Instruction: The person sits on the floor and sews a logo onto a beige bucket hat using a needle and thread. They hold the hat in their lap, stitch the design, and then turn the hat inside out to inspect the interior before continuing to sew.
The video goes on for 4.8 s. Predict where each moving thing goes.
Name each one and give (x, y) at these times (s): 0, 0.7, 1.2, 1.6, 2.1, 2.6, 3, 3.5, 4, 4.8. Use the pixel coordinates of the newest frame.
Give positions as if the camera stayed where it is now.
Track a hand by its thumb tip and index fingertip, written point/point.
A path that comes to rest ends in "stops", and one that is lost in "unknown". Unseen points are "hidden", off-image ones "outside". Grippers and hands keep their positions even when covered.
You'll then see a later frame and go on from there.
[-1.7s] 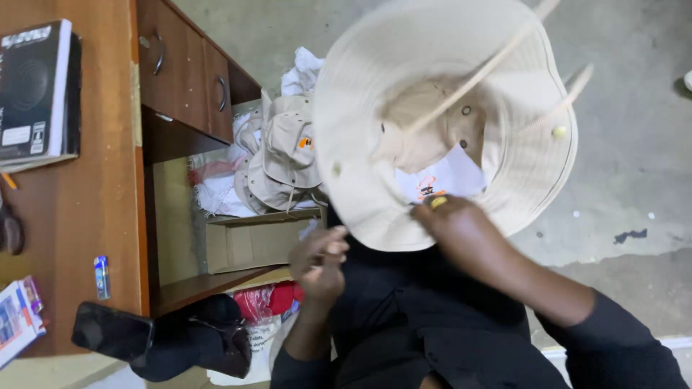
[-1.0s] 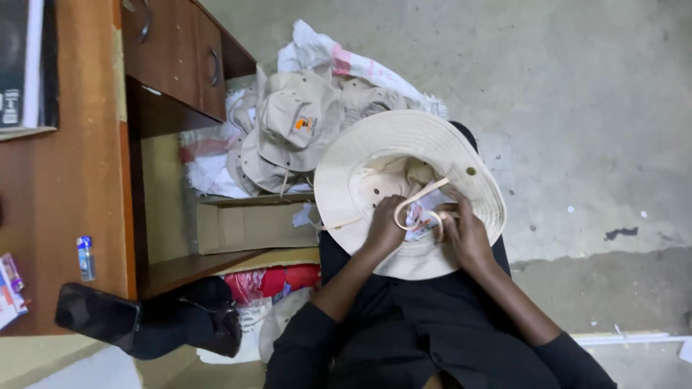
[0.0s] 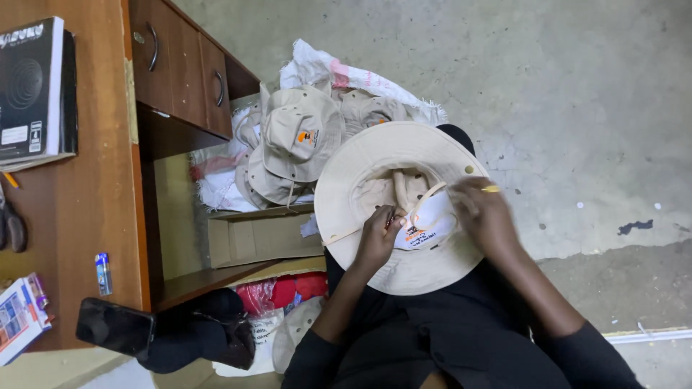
beige bucket hat: (401, 207) (407, 206) (408, 206) (406, 204) (406, 213) (414, 226) (433, 198) (402, 204) (399, 206) (371, 224)
small dark thread snips: (389, 220) hidden hidden (384, 209) (408, 221) hidden hidden hidden (382, 253) (391, 226)
torn white backing paper: (441, 214) hidden hidden (431, 241) (437, 235) (443, 229) (427, 193) (409, 246) (412, 246) hidden
left hand: (403, 217)/(404, 214) (406, 222)/(406, 221) (407, 214)/(405, 216) (402, 213)/(402, 216) (414, 228)/(401, 220) (385, 200)/(384, 208) (276, 222)/(280, 227) (387, 218)/(387, 205) (380, 253)/(378, 246) (371, 258)/(372, 253)
right hand: (456, 203)/(450, 191) (424, 223)/(411, 203) (413, 215)/(411, 213) (416, 214)/(412, 213) (406, 231)/(403, 221) (423, 216)/(425, 219) (442, 205)/(450, 210) (401, 225)/(410, 221) (395, 223)/(401, 223) (389, 232)/(388, 230)

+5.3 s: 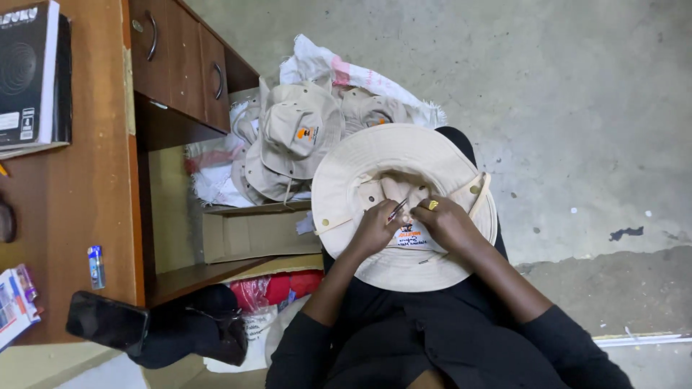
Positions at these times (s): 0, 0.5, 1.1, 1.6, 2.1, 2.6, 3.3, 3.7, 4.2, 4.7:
beige bucket hat: (403, 206) (397, 195) (412, 203) (369, 184) (431, 213) (434, 209) (350, 229) (294, 344) (284, 319) (284, 319)
small dark thread snips: (397, 210) (379, 206) (399, 213) (414, 232) (430, 251) (415, 263) hidden hidden hidden hidden
torn white backing paper: hidden (438, 224) (443, 240) (499, 263) hidden hidden (403, 211) (379, 247) (325, 241) (310, 205)
left hand: (405, 220)/(403, 214) (396, 201)/(395, 205) (414, 210)/(407, 213) (373, 198)/(374, 189) (424, 256)/(433, 246) (424, 270)/(430, 245) (275, 308)/(278, 276) (270, 323)/(272, 315) (345, 242)/(342, 236) (288, 189)/(287, 200)
right hand: (416, 217)/(414, 216) (451, 202)/(449, 201) (448, 204)/(445, 211) (501, 220)/(494, 227) (436, 224)/(441, 219) (434, 223)/(438, 219) (407, 208)/(403, 207) (386, 209)/(382, 218) (340, 221)/(335, 197) (344, 219)/(344, 197)

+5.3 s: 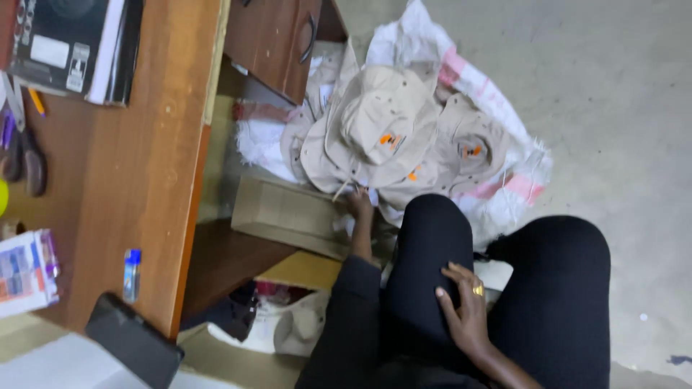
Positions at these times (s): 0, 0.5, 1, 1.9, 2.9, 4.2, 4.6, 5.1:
beige bucket hat: (378, 122) (378, 122) (378, 122) (391, 170) outside (569, 365) stops
small dark thread snips: hidden hidden hidden (339, 199) outside outside stops
torn white backing paper: (370, 196) (347, 215) (346, 199) hidden (412, 382) stops
left hand: (361, 184)/(364, 193) (349, 215)/(342, 227) (338, 199)/(337, 191) (360, 185)/(358, 187) outside outside stops
right hand: (440, 290)/(443, 273) (445, 286)/(448, 269) (448, 286)/(451, 270) (449, 294)/(442, 291) outside/(541, 376) outside/(573, 382) outside/(580, 376) outside/(583, 383)

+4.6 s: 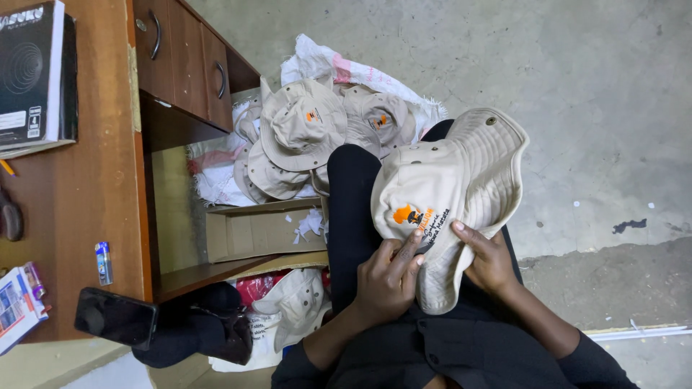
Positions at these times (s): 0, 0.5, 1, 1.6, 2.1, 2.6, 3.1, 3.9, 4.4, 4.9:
small dark thread snips: (421, 247) (421, 245) (424, 244) (411, 238) (418, 245) (413, 242) (410, 237) stops
left hand: (419, 258)/(417, 231) (418, 256)/(416, 228) (421, 253)/(419, 229) (415, 245)/(413, 222) (418, 254)/(411, 228) (410, 252)/(406, 227) (406, 252)/(405, 225) (410, 246)/(406, 230) (411, 244)/(409, 230) (408, 249)/(401, 228)
right hand: (454, 226)/(450, 201) (453, 224)/(448, 201) (450, 234)/(448, 217) (454, 217)/(447, 203) (459, 219)/(445, 205) (456, 222)/(442, 205) (455, 229)/(437, 211) (444, 229)/(428, 213) (441, 237)/(430, 222) (440, 242)/(428, 221)

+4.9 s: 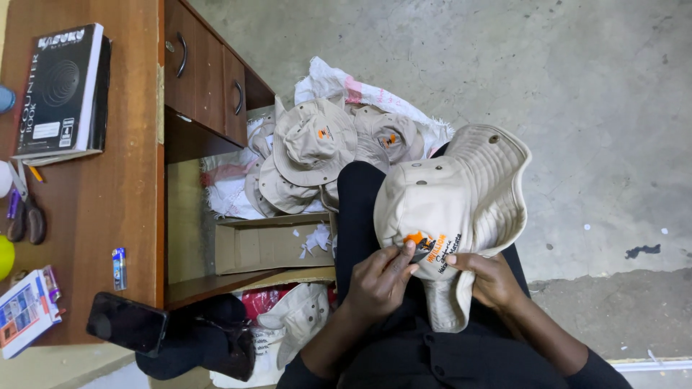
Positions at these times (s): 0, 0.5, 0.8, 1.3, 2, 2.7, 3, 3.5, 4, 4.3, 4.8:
beige bucket hat: (450, 219) (443, 212) (440, 219) (438, 221) stops
small dark thread snips: (418, 253) (412, 248) (409, 249) (411, 246) (399, 251) stops
left hand: (416, 265)/(410, 244) (404, 256)/(418, 240) (408, 252)/(413, 240) (403, 252)/(415, 241) (401, 259)/(404, 244) (399, 257)/(408, 243) (395, 259)/(407, 246) (398, 257)/(409, 251) stops
right hand: (448, 260)/(435, 238) (450, 257)/(437, 230) (442, 258)/(431, 235) (440, 259)/(432, 229) (443, 250)/(437, 238) (445, 246)/(439, 239) (446, 248)/(439, 237) (445, 250)/(439, 239) (437, 262)/(435, 247) stops

